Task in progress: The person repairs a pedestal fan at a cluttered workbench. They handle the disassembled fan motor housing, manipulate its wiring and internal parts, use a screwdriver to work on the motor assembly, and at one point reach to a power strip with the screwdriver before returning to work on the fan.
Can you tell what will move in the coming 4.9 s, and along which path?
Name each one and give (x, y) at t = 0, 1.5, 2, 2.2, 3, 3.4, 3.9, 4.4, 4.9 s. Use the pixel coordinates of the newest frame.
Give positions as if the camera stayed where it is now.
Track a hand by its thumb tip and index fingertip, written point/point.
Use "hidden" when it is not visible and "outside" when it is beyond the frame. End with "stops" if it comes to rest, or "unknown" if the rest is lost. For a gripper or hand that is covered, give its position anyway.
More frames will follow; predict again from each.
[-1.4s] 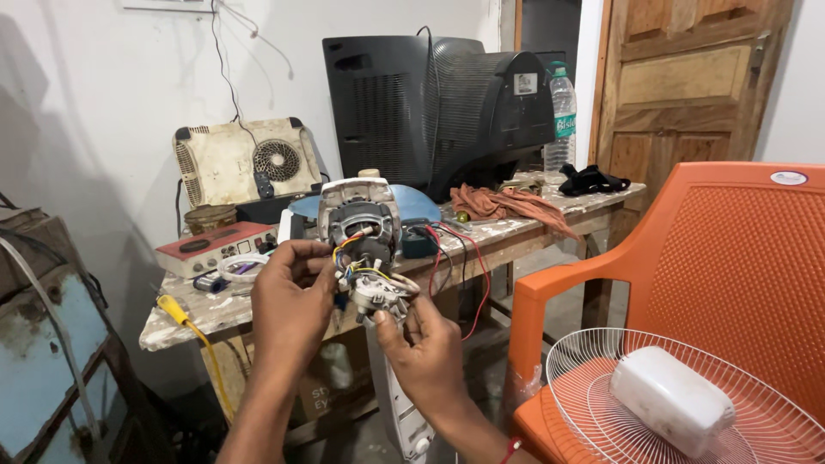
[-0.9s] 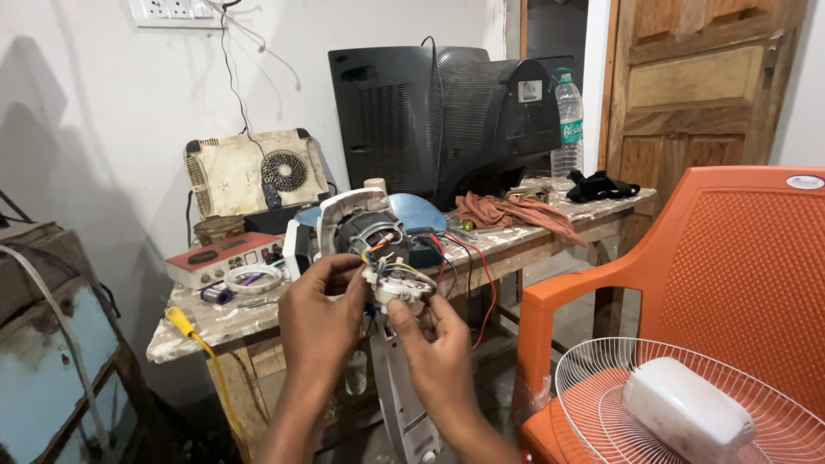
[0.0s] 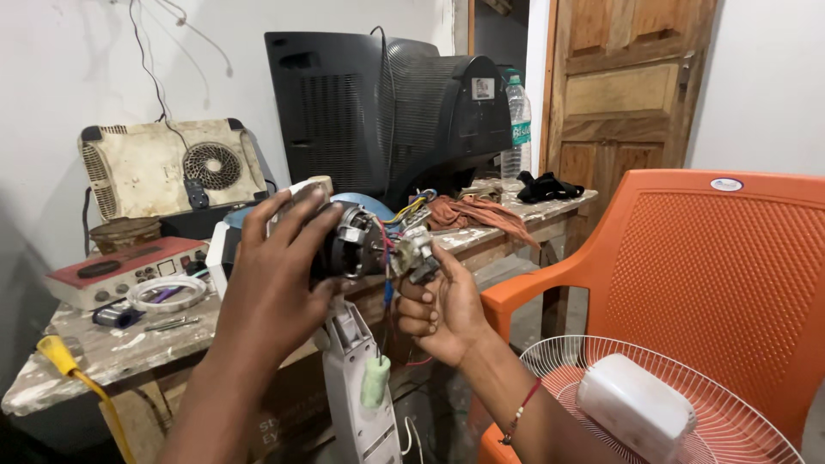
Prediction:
pedestal fan motor housing: (333, 240) (320, 241) (324, 239) (324, 239) (317, 240) (313, 239) (310, 243) (300, 240) (293, 244)
white plastic fan gearbox: (412, 250) (404, 241) (399, 239) (399, 242) (392, 234) (386, 236) (372, 242) (362, 243) (356, 240)
left hand: (333, 287)/(335, 207) (324, 285)/(315, 219) (329, 282)/(324, 216) (330, 278)/(321, 214) (327, 280)/(315, 217) (321, 282)/(310, 219) (321, 286)/(306, 221) (308, 275)/(298, 221) (309, 277)/(289, 219)
right hand: (434, 241)/(416, 269) (431, 234)/(416, 247) (423, 240)/(414, 269) (427, 238)/(406, 267) (396, 251)/(383, 250) (368, 261)/(379, 276) (388, 244)/(374, 265) (359, 259)/(374, 260) (344, 258)/(367, 271)

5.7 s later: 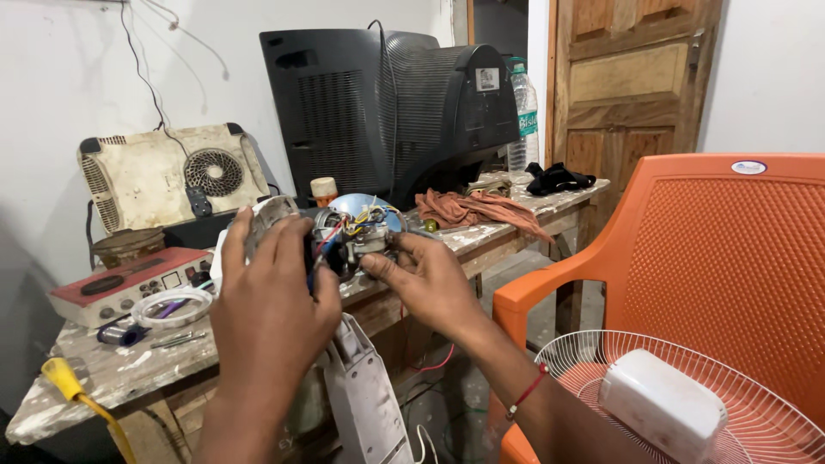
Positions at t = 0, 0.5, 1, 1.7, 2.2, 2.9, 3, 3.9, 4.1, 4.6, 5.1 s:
pedestal fan motor housing: (313, 242) (304, 255) (298, 255) (290, 247) (289, 238) (287, 238) (289, 235) (283, 238) stops
white plastic fan gearbox: (369, 241) (361, 249) (357, 249) (329, 265) (310, 274) (303, 275) (303, 273) (290, 279) (277, 285) (285, 284) (293, 276)
left hand: (319, 264)/(303, 220) (278, 259)/(289, 232) (301, 259)/(292, 234) (333, 283)/(288, 228) (311, 295)/(274, 237) (315, 295)/(280, 228) (313, 294)/(278, 227) (297, 295)/(267, 229) (310, 311)/(261, 224) (310, 302)/(257, 231) (322, 294)/(262, 231)
right hand: (364, 262)/(368, 259) (345, 268)/(379, 267) (340, 266)/(374, 266) (350, 309)/(360, 273) (347, 276)/(338, 262) (336, 270)/(324, 248) (340, 267)/(329, 247) (320, 281)/(316, 265) (312, 284)/(309, 268) (328, 293)/(318, 259) (335, 281)/(325, 254)

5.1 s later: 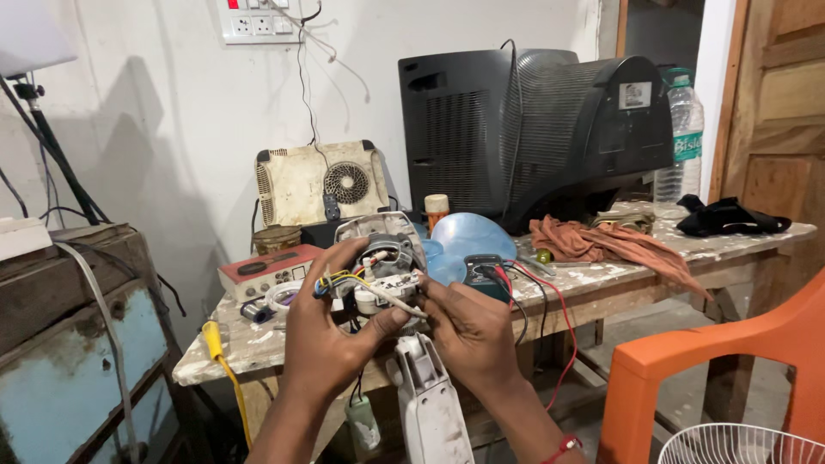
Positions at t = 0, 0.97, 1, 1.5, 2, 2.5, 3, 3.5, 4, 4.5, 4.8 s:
small metal screw: hidden (471, 346) (472, 346) (470, 339) (465, 326) (507, 347) (471, 332) (460, 326) (457, 302) (423, 278) (420, 276)
left hand: (411, 314)/(366, 244) (402, 312)/(359, 243) (402, 313)/(360, 244) (403, 311)/(362, 243) (401, 313)/(361, 245) (399, 316)/(363, 243) (399, 317)/(360, 246) (398, 317)/(361, 242) (394, 323)/(364, 248) (390, 325)/(360, 249) (392, 318)/(363, 246)
right hand: (427, 301)/(421, 273) (478, 328)/(476, 312) (480, 326)/(479, 309) (483, 305)/(468, 313) (484, 344)/(474, 310) (534, 360)/(508, 337) (492, 355)/(490, 331) (479, 343)/(474, 320) (468, 313)/(466, 299) (431, 287)/(426, 280) (426, 285)/(421, 277)

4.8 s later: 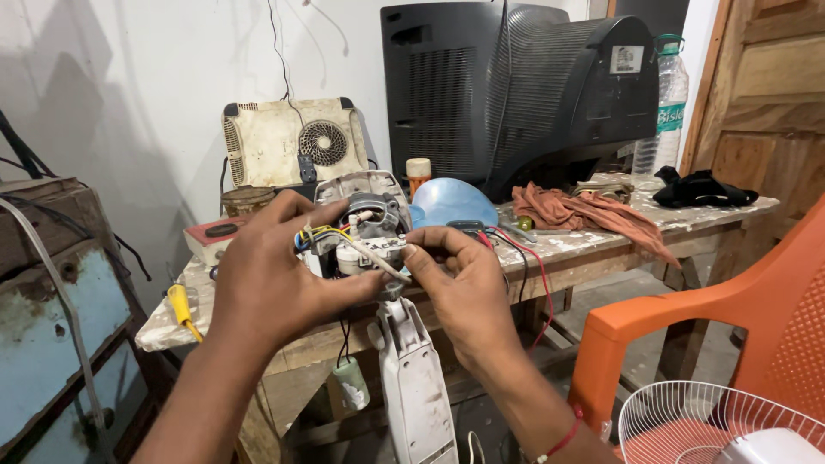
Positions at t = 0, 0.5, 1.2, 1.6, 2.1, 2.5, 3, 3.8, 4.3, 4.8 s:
white plastic fan gearbox: (371, 254) (379, 252) (389, 246) (394, 243) (389, 243) (382, 248) (364, 254) (356, 260) (354, 257) (361, 262)
left hand: (374, 282)/(343, 206) (384, 281)/(345, 212) (387, 279)/(362, 242) (393, 278)/(366, 244) (391, 276)/(375, 216) (379, 279)/(366, 238) (353, 279)/(351, 238) (341, 284)/(340, 238) (344, 282)/(342, 239) (351, 292)/(345, 243)
right hand: (409, 249)/(404, 241) (411, 243)/(405, 238) (410, 240)/(408, 234) (413, 230)/(406, 225) (417, 242)/(414, 224) (403, 235)/(399, 228) (394, 253)/(395, 238) (389, 258)/(381, 245) (391, 256)/(386, 240) (398, 263)/(391, 242)

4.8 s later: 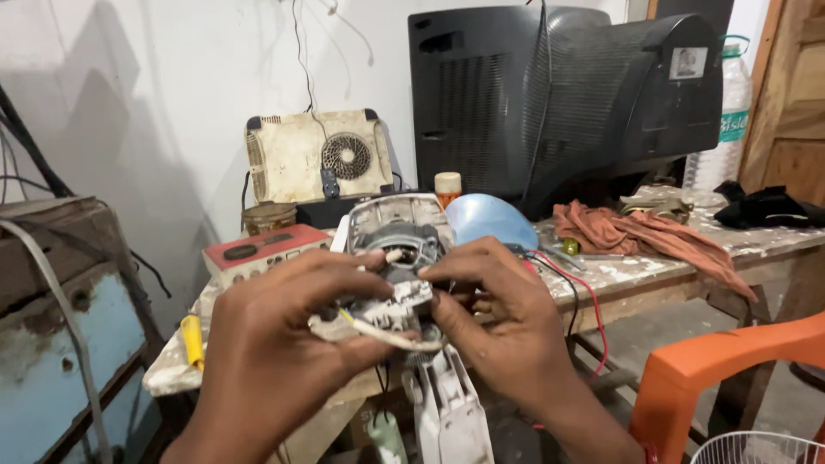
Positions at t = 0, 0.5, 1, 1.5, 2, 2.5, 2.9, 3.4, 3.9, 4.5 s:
pedestal fan motor housing: (400, 245) (396, 250) (400, 251) (406, 255) (427, 292) (431, 296) (429, 290) (424, 288) (423, 288) (417, 274)
white plastic fan gearbox: (396, 308) (417, 317) (420, 318) (458, 317) hidden hidden hidden hidden hidden hidden
left hand: (385, 347)/(379, 288) (399, 348)/(394, 306) (379, 346)/(396, 311) (438, 307)/(421, 281) (480, 307)/(471, 286) (493, 319)/(484, 299) (486, 315)/(478, 297) (487, 318)/(480, 299) stops
right hand: (438, 306)/(431, 282) (457, 306)/(449, 292) (457, 307)/(454, 280) (478, 300)/(471, 279) (522, 322)/(517, 318) (527, 327)/(523, 322) (531, 340)/(527, 329) (522, 328)/(512, 324) (510, 327)/(499, 313) (490, 312)/(482, 293)

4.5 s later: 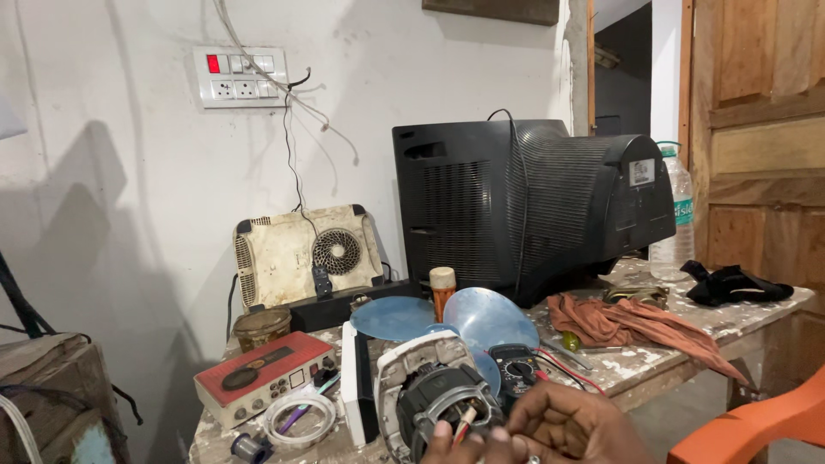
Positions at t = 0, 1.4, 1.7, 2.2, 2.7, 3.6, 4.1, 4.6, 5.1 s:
pedestal fan motor housing: (438, 397) (425, 381) (426, 377) (428, 384) (438, 389) (446, 395) (451, 400) (453, 398) (456, 389)
white plastic fan gearbox: hidden (486, 441) (471, 445) (450, 451) outside (436, 462) outside outside outside
left hand: (516, 437)/(510, 418) (496, 463)/(450, 401) outside/(440, 401) outside/(427, 405) outside/(413, 414) outside/(422, 410) outside/(430, 421) outside/(410, 426) outside/(408, 425)
right hand: (521, 439)/(509, 416) (519, 434)/(507, 413) (504, 429)/(498, 415) (492, 450)/(498, 431) (477, 459)/(476, 441) (476, 442)/(463, 422) (484, 462)/(485, 383) outside/(480, 410) (476, 463)/(469, 425)

